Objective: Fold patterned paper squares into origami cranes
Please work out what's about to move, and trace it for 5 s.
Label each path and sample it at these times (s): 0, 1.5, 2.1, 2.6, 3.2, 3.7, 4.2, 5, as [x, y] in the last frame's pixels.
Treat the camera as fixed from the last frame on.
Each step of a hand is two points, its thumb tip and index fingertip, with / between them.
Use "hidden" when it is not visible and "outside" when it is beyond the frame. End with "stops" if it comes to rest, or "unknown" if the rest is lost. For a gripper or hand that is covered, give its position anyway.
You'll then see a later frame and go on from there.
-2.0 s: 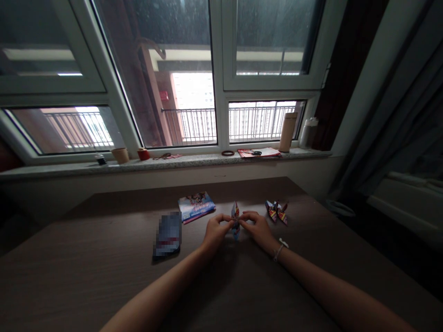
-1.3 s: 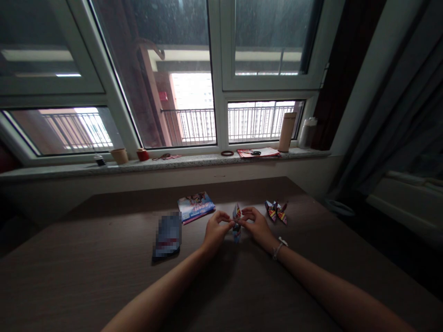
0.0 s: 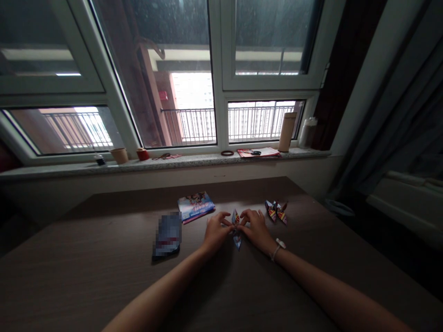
left hand: [235, 227]/[232, 216] [236, 241]/[234, 229] [235, 237]/[233, 230] [235, 233]/[235, 226] [235, 234]/[233, 223] [235, 234]/[230, 220] [235, 232]/[227, 218] [230, 228]/[228, 216]
right hand: [238, 225]/[240, 218] [239, 243]/[237, 228] [239, 242]/[240, 228] [238, 239]/[238, 230] [237, 237]/[240, 235] stops

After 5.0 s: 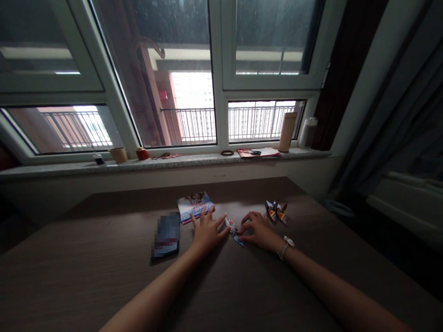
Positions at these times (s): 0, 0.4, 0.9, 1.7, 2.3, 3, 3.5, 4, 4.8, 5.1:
left hand: [230, 229]/[227, 216] [231, 231]/[231, 223] [231, 229]/[227, 217] [230, 229]/[231, 223] [233, 229]/[231, 221] [236, 236]/[231, 220] [237, 242]/[232, 219] [235, 240]/[233, 228] [229, 234]/[232, 230] [232, 233]/[232, 231]
right hand: [237, 237]/[239, 236] [237, 240]/[239, 235] [236, 236]/[238, 234] [238, 236]/[237, 234] [235, 229]/[236, 228] [238, 244]/[236, 230] [242, 254]/[236, 229] [241, 232]/[236, 232] [239, 229]/[236, 230] [239, 228]/[238, 229]

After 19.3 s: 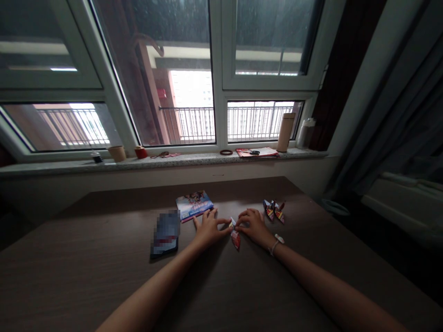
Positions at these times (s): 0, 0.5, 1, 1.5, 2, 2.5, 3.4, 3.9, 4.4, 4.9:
partly folded patterned paper crane: [235, 232] [234, 233] [234, 233] [233, 233] [232, 227] [231, 224] stops
left hand: [231, 229]/[228, 222] [230, 231]/[230, 221] [229, 231]/[231, 228] [227, 233]/[229, 230] [227, 234]/[229, 229] [228, 234]/[229, 233] [230, 228]/[229, 228] [229, 228]/[228, 228] [229, 228]/[227, 229] [229, 228]/[227, 224]

